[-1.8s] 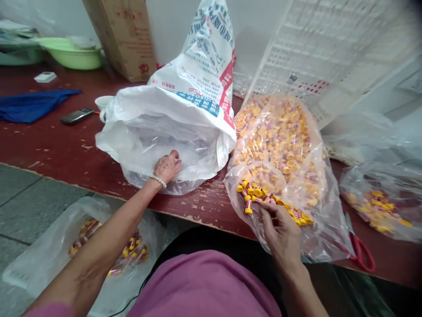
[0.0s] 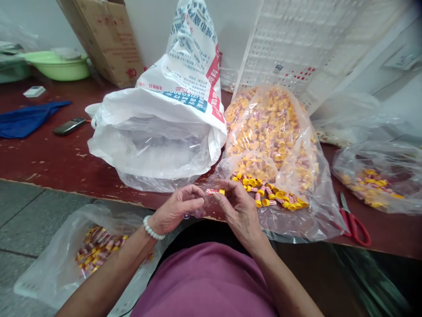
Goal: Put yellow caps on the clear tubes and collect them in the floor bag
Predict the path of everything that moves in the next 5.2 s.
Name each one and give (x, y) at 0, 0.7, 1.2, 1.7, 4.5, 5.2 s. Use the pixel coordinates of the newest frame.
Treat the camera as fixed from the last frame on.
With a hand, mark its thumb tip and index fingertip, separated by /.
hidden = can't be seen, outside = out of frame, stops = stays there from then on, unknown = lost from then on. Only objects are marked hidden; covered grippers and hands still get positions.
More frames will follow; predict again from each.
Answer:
clear plastic tube: (195, 199) (206, 219) (210, 221) (218, 217) hidden hidden
yellow cap with red-white insert: (217, 192) (217, 202) (217, 205) (228, 212) hidden hidden
yellow cap with red-white insert: hidden hidden hidden hidden (265, 207) (212, 196)
left hand: (205, 200)/(205, 196) (217, 210)/(220, 209) (225, 215)/(225, 208) (236, 224)/(231, 223) (180, 164)/(187, 162) (209, 212)/(213, 204)
right hand: (219, 195)/(218, 185) (205, 230)/(217, 199) (240, 218)/(241, 199) (267, 198)/(267, 192) (262, 207)/(268, 202) (214, 209)/(227, 186)

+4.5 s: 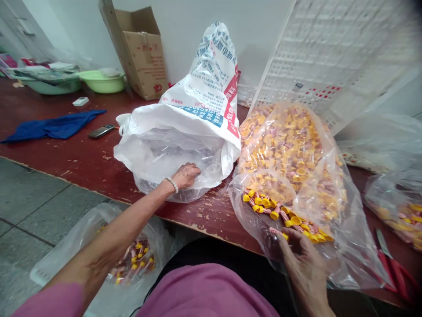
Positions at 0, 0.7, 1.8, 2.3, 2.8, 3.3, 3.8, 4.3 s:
clear plastic tube: hidden (209, 222) (212, 170) (189, 184) (204, 226) (210, 237) (195, 237) (194, 250)
yellow cap with red-white insert: (280, 234) (221, 214) (215, 167) (191, 179) (208, 220) (213, 226) (196, 224) (198, 234)
clear plastic tube: hidden hidden hidden (200, 181) (216, 227) (221, 239) (204, 238) (203, 249)
yellow cap with red-white insert: hidden hidden hidden (261, 210) (229, 224) (227, 225) (208, 222) (206, 230)
left hand: (192, 175)/(198, 173) (218, 232)/(222, 223) (213, 171)/(215, 172) (203, 186)/(202, 178) (222, 232)/(224, 224) (232, 244)/(226, 243) (212, 233)/(214, 222) (204, 216)/(216, 229)
right hand: (276, 234)/(283, 229) (223, 230)/(238, 207) (262, 218)/(257, 208) (269, 216)/(268, 209) (241, 227)/(241, 211) (213, 252)/(227, 222) (216, 253)/(233, 217) (208, 259)/(223, 217)

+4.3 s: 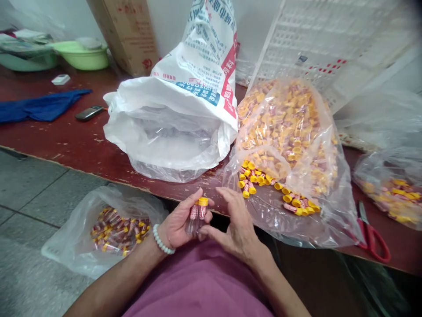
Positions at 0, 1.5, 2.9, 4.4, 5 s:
clear plastic tube: (192, 220) (101, 209) hidden hidden hidden
clear plastic tube: hidden hidden (204, 197) (203, 145) (192, 181)
yellow cap with red-white insert: hidden (248, 189) (219, 193) (208, 144) (196, 172)
yellow cap with red-white insert: hidden hidden hidden (257, 202) (219, 186)
left hand: (201, 192)/(212, 203) (119, 201)/(114, 197) (210, 194)/(209, 195) (208, 145)/(207, 144) (214, 195)/(215, 178)
right hand: (205, 227)/(219, 190) (243, 189)/(246, 182) (223, 195)/(226, 187) (256, 201)/(256, 198) (221, 189)/(219, 183)

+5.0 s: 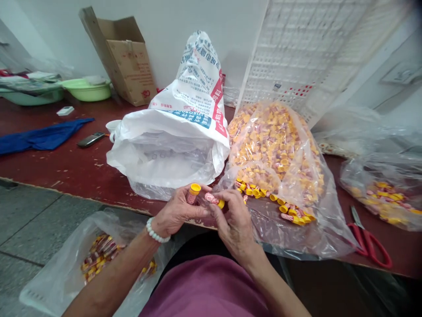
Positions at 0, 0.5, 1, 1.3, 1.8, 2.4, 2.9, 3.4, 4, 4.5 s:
clear plastic tube: (191, 198) (195, 210) (199, 211) (206, 217) (129, 232) hidden hidden hidden hidden hidden
yellow cap with red-white insert: (194, 189) (199, 203) (204, 202) (211, 208) (132, 224) hidden hidden hidden hidden hidden
clear plastic tube: (200, 199) (205, 202) (211, 212) (214, 222) (137, 232) hidden hidden hidden hidden hidden
yellow cap with red-white insert: (216, 201) (221, 200) (218, 204) (220, 212) (139, 224) hidden hidden hidden hidden hidden
clear plastic tube: hidden hidden hidden hidden hidden hidden hidden (187, 174) (204, 200) (210, 216)
yellow cap with red-white insert: hidden hidden hidden hidden hidden hidden (254, 202) (243, 199) (228, 201) (218, 206)
clear plastic tube: hidden hidden hidden hidden hidden hidden hidden (186, 179) (197, 213) hidden
left hand: (212, 211)/(212, 194) (213, 214)/(217, 200) (217, 214)/(217, 213) (224, 219)/(224, 223) (149, 228)/(144, 220) (115, 221)/(116, 212) (200, 169)/(205, 167) (197, 180)/(196, 171) (204, 201)/(203, 196) (222, 220)/(223, 223)
right hand: (218, 204)/(216, 198) (225, 204)/(217, 195) (221, 215)/(225, 196) (211, 231)/(218, 212) (248, 204)/(248, 197) (241, 200)/(242, 195) (253, 204)/(252, 199) (244, 204)/(249, 192) (230, 202)/(233, 195) (216, 220)/(213, 200)

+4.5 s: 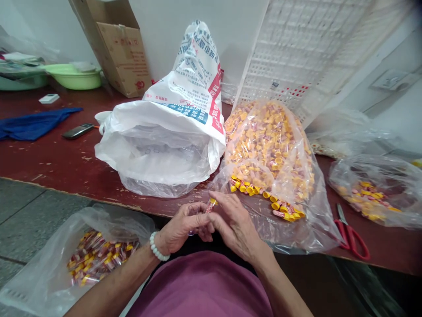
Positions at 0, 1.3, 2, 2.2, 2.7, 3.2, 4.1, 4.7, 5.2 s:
clear plastic tube: (203, 214) (225, 222) (226, 225) (224, 224) (220, 227) (218, 229) (196, 240) (91, 290) hidden
yellow cap with red-white insert: (212, 203) (231, 212) (235, 220) (230, 219) (224, 216) (222, 216) (199, 225) hidden hidden
clear plastic tube: hidden hidden hidden hidden (228, 230) (224, 234) (205, 242) (99, 285) hidden
yellow cap with red-white insert: hidden (280, 216) (244, 223) (238, 223) (233, 217) (230, 220) (208, 225) hidden hidden
left hand: (215, 218)/(217, 221) (239, 226)/(238, 219) (236, 231)/(237, 233) (234, 235)/(237, 234) (242, 235)/(241, 233) (239, 237)/(239, 234) (214, 238)/(214, 236) (108, 259)/(109, 272) unknown
right hand: (209, 217)/(206, 198) (287, 218)/(285, 215) (245, 230)/(238, 212) (230, 244)/(236, 220) (221, 244)/(235, 210) (216, 243)/(227, 215) (196, 261)/(205, 223) (229, 227)/(230, 213) unknown

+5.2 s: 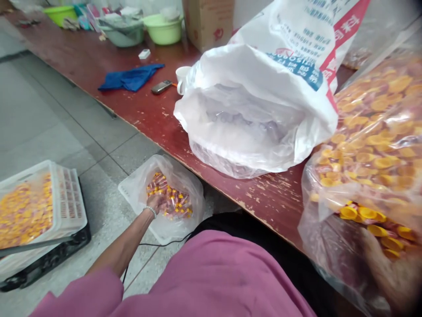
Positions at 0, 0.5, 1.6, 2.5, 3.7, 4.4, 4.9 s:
clear plastic tube: hidden hidden hidden (284, 228) (245, 150) (282, 221) (283, 231)
yellow cap with red-white insert: hidden hidden (352, 224) (299, 224) (248, 142) (290, 211) (290, 212)
clear plastic tube: hidden hidden hidden hidden (258, 150) (298, 236) (301, 243)
yellow cap with red-white insert: hidden hidden hidden hidden (364, 236) (334, 239) (318, 228)

